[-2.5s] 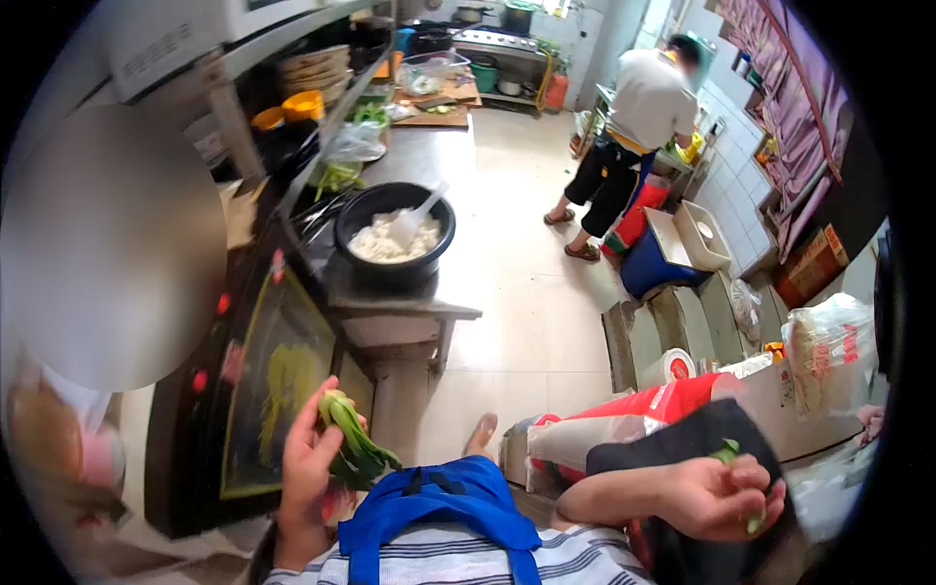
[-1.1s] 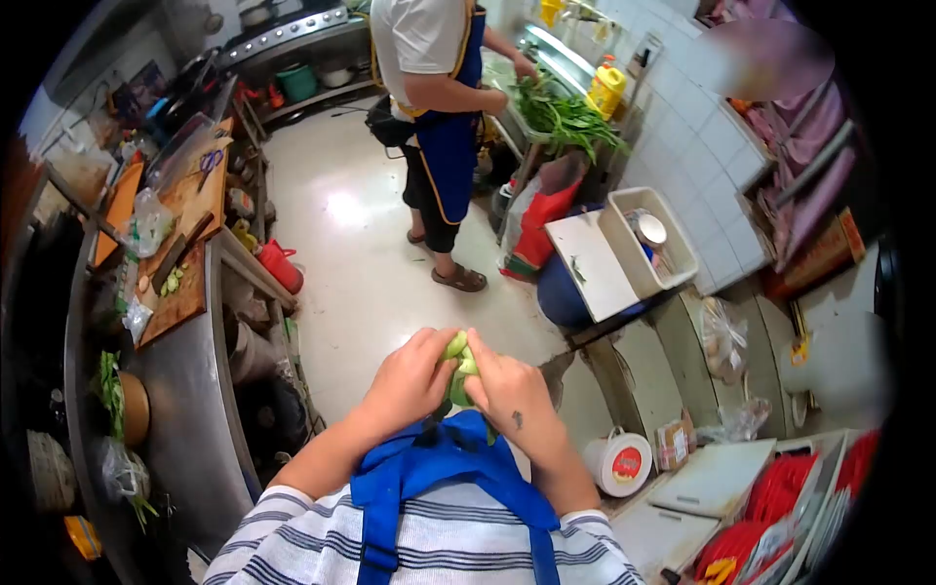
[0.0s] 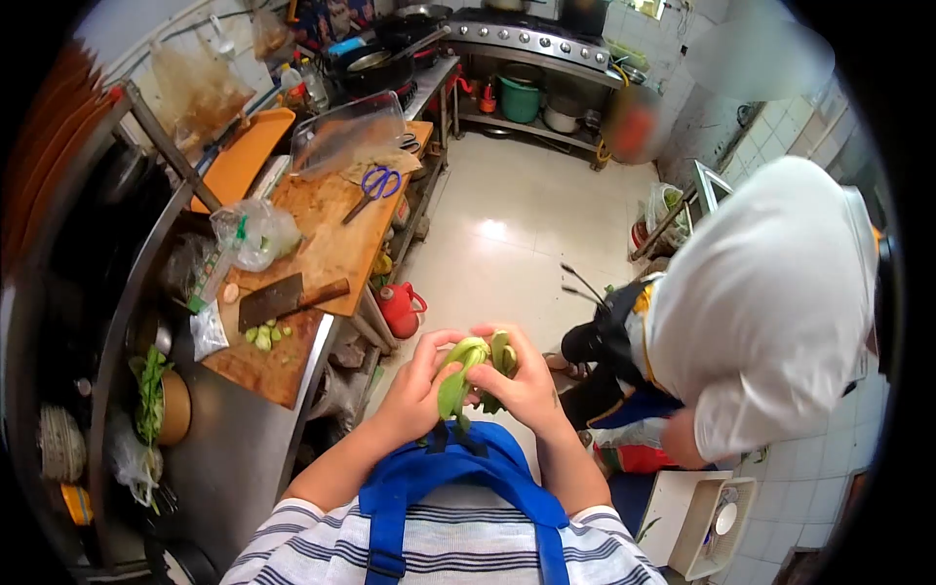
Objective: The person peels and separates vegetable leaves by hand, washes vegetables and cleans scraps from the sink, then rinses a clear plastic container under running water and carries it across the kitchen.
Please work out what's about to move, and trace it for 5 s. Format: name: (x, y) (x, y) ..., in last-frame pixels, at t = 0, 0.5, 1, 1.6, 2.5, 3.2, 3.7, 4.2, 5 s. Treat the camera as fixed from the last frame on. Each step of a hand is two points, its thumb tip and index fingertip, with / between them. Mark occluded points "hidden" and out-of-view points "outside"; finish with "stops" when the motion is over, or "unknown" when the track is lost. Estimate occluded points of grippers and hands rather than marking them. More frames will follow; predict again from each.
bunch of bok choy leaves: (471, 371) (450, 212) (539, 117) (634, 121) (732, 170) (748, 189) (750, 176) stops
left hand: (459, 367)/(460, 340) (439, 206)/(438, 195) (531, 116)/(529, 110) (631, 111)/(630, 114) (737, 174)/(735, 176) (753, 189)/(751, 196) (755, 178)/(752, 181) stops
right hand: (477, 364)/(483, 335) (460, 213)/(452, 201) (545, 117)/(543, 109) (641, 120)/(639, 120) (737, 177)/(742, 179) (755, 193)/(758, 198) (755, 183)/(753, 186) stops

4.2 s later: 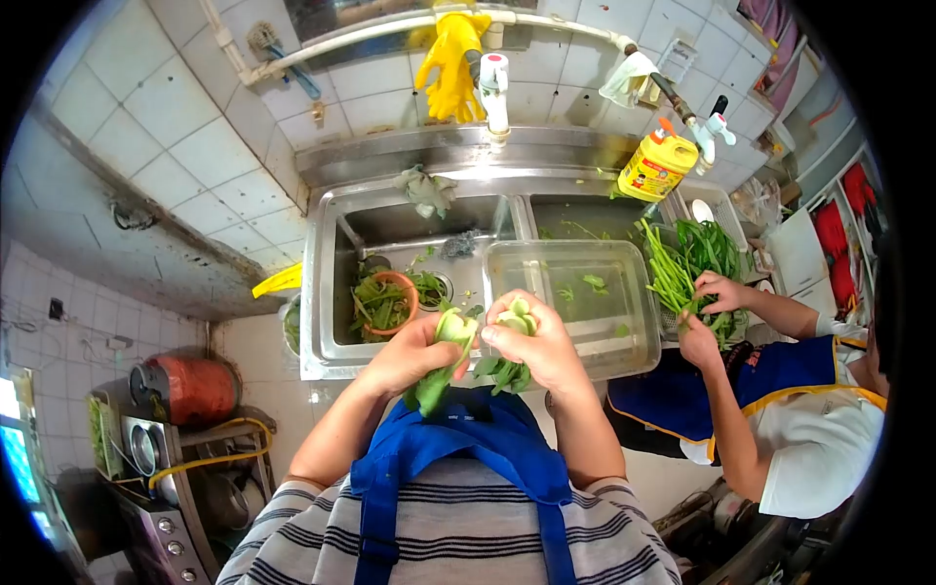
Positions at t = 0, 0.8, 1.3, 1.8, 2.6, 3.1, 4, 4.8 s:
bunch of bok choy leaves: (471, 351) (480, 362) (435, 379) (358, 343) (411, 345) (421, 348) (536, 342) (533, 340)
left hand: (462, 351)/(475, 344) (464, 355)/(463, 351) (392, 353)/(409, 360) (338, 338)/(345, 321) (386, 324)/(412, 315) (401, 328)/(423, 298) (536, 293)/(530, 282) (542, 285)/(537, 283)
right hand: (491, 334)/(493, 324) (475, 347)/(476, 338) (439, 335)/(430, 331) (374, 297)/(369, 287) (423, 302)/(426, 291) (427, 320)/(424, 304) (560, 303)/(570, 282) (554, 287)/(550, 286)

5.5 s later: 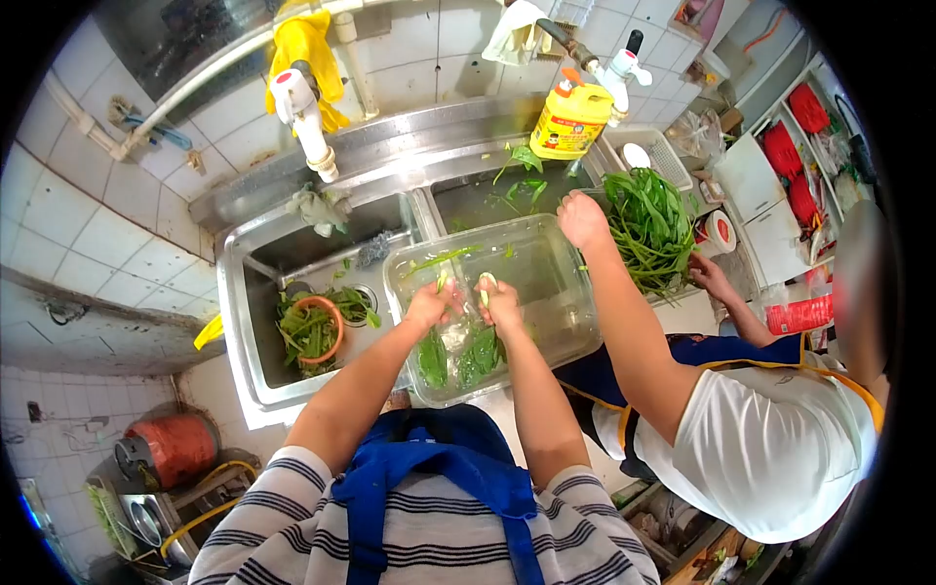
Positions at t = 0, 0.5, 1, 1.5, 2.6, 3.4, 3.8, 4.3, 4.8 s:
long green stem scraps with leaves: (521, 158) (521, 158) (521, 158) (521, 158) (521, 158) (520, 155) (469, 193) (589, 211) (551, 185)
left hand: (457, 288)/(457, 296) (470, 296)/(465, 282) (469, 298)/(461, 304) (445, 283)/(451, 269) (434, 322)/(439, 306) (358, 375)/(351, 354) (375, 365)/(375, 349) (375, 366)/(376, 356) (376, 383)/(379, 374)
right hand: (481, 279)/(477, 289) (471, 291)/(470, 277) (483, 287)/(480, 292) (474, 294)/(496, 274) (543, 305)/(549, 290) (490, 150)/(527, 142) (459, 172)/(466, 163) (590, 239)/(584, 237) (556, 192)/(558, 185)

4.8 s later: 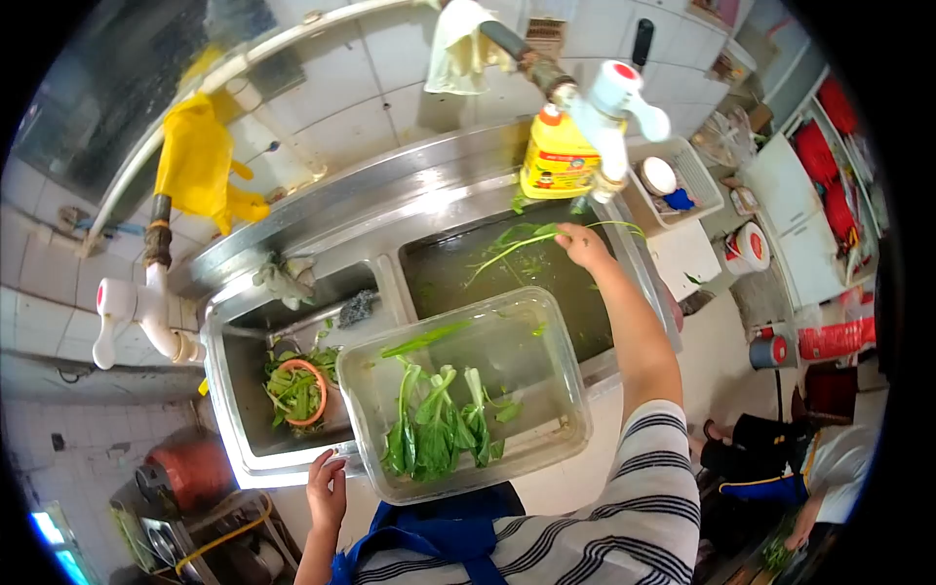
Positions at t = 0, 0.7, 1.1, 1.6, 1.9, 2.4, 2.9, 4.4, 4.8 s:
grey-green cleaning rag: (287, 279) (287, 279) (287, 279) (287, 279) (287, 279) (287, 279) (287, 279) (278, 281) (309, 241)
long green stem scraps with leaves: (544, 237) (455, 262) (306, 343) (191, 406) (187, 404) (194, 418) (202, 409) (235, 405) (235, 405)
left hand: (339, 473)/(342, 465) (318, 493)/(321, 486) (274, 486)/(260, 470) (199, 428)/(180, 392) (175, 414)/(179, 412) (151, 424)/(153, 429) (165, 405)/(171, 403) (243, 466)/(248, 462) (215, 453)/(220, 449)
right hand: (552, 243)/(556, 231) (434, 259)/(445, 261) (246, 340)/(275, 348) (125, 422)/(144, 434) (131, 402)/(141, 413) (179, 419)/(185, 419) (190, 406)/(189, 397) (276, 304)/(264, 284) (295, 247)/(304, 226)

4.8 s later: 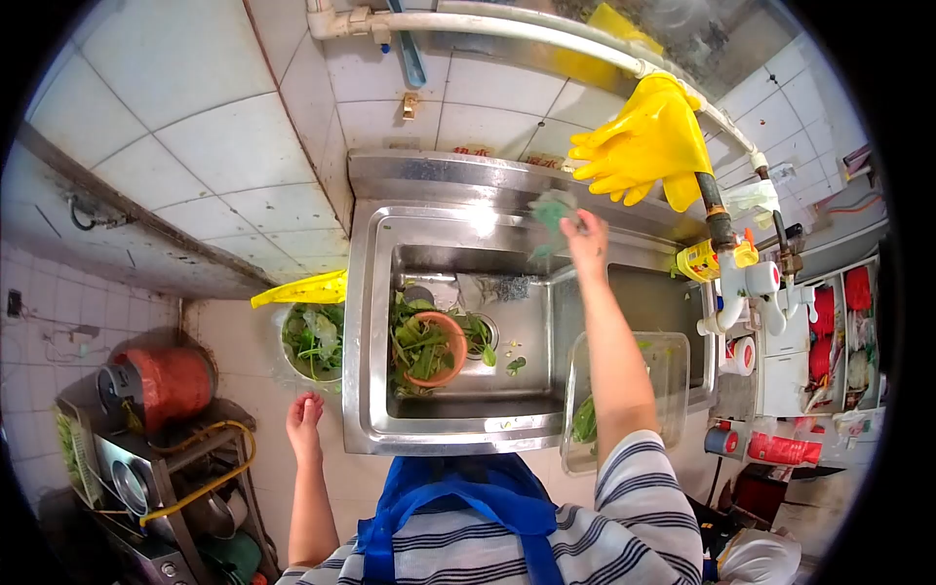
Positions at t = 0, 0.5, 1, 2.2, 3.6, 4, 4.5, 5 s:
clear plastic tub: (629, 398) (629, 398) (629, 398) (629, 398) (627, 370) (636, 336) (624, 307) (612, 283)
grey-green cleaning rag: (553, 218) (453, 220) (376, 218) (519, 310) (707, 363) (703, 384) (699, 390) (694, 391)
left hand: (309, 401)/(311, 395) (331, 427)/(333, 421) (309, 449)/(312, 444) (352, 436)/(349, 427) (568, 390)/(565, 389) (582, 341)/(580, 344) (573, 309)/(567, 304) (565, 288)/(561, 290)
right hand: (564, 223)/(579, 211) (455, 234)/(456, 214) (391, 220)/(376, 205) (539, 309)/(531, 315) (721, 374)/(720, 363) (716, 393)/(714, 383) (712, 399)/(711, 389) (705, 401)/(706, 390)

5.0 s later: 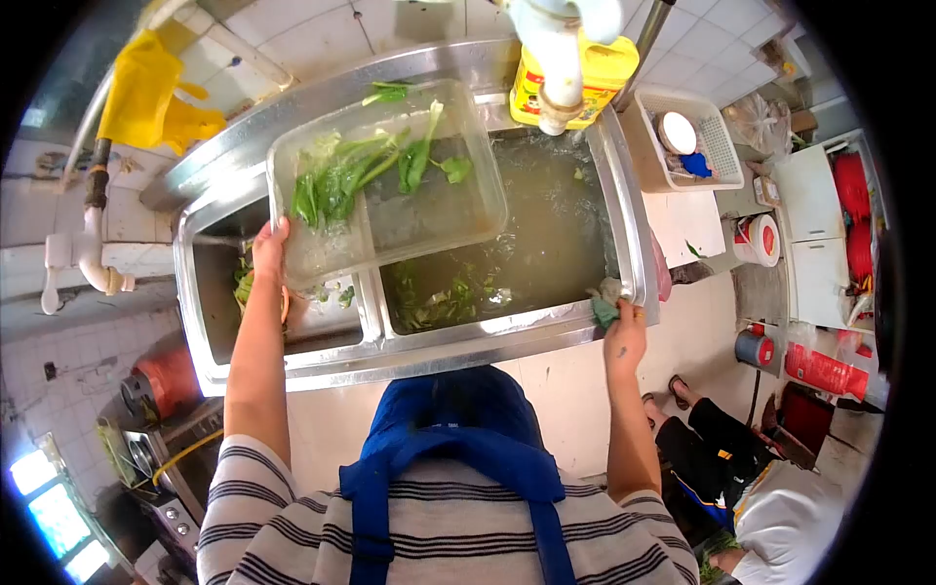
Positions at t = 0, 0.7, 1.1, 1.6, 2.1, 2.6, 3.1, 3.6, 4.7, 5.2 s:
grey-green cleaning rag: (605, 303) (398, 324) (518, 343) (634, 198) (606, 169) (618, 219) (599, 154) (582, 309) (188, 356) (212, 331)
left hand: (285, 218)/(291, 220) (287, 212)/(290, 208) (278, 215)/(283, 210) (273, 222)/(255, 213) (374, 116)/(383, 89) (367, 102)/(364, 98) (353, 209)/(357, 186) (279, 332)/(279, 318) (213, 460)/(212, 455) (203, 411)/(198, 401)
right hand: (623, 320)/(622, 301) (412, 330)/(412, 318) (539, 346)/(538, 333) (656, 199)/(657, 186) (613, 187)/(615, 165) (626, 233)/(632, 215) (619, 172)/(610, 160) (583, 328)/(589, 308) (201, 369)/(193, 361) (214, 319)/(211, 316)

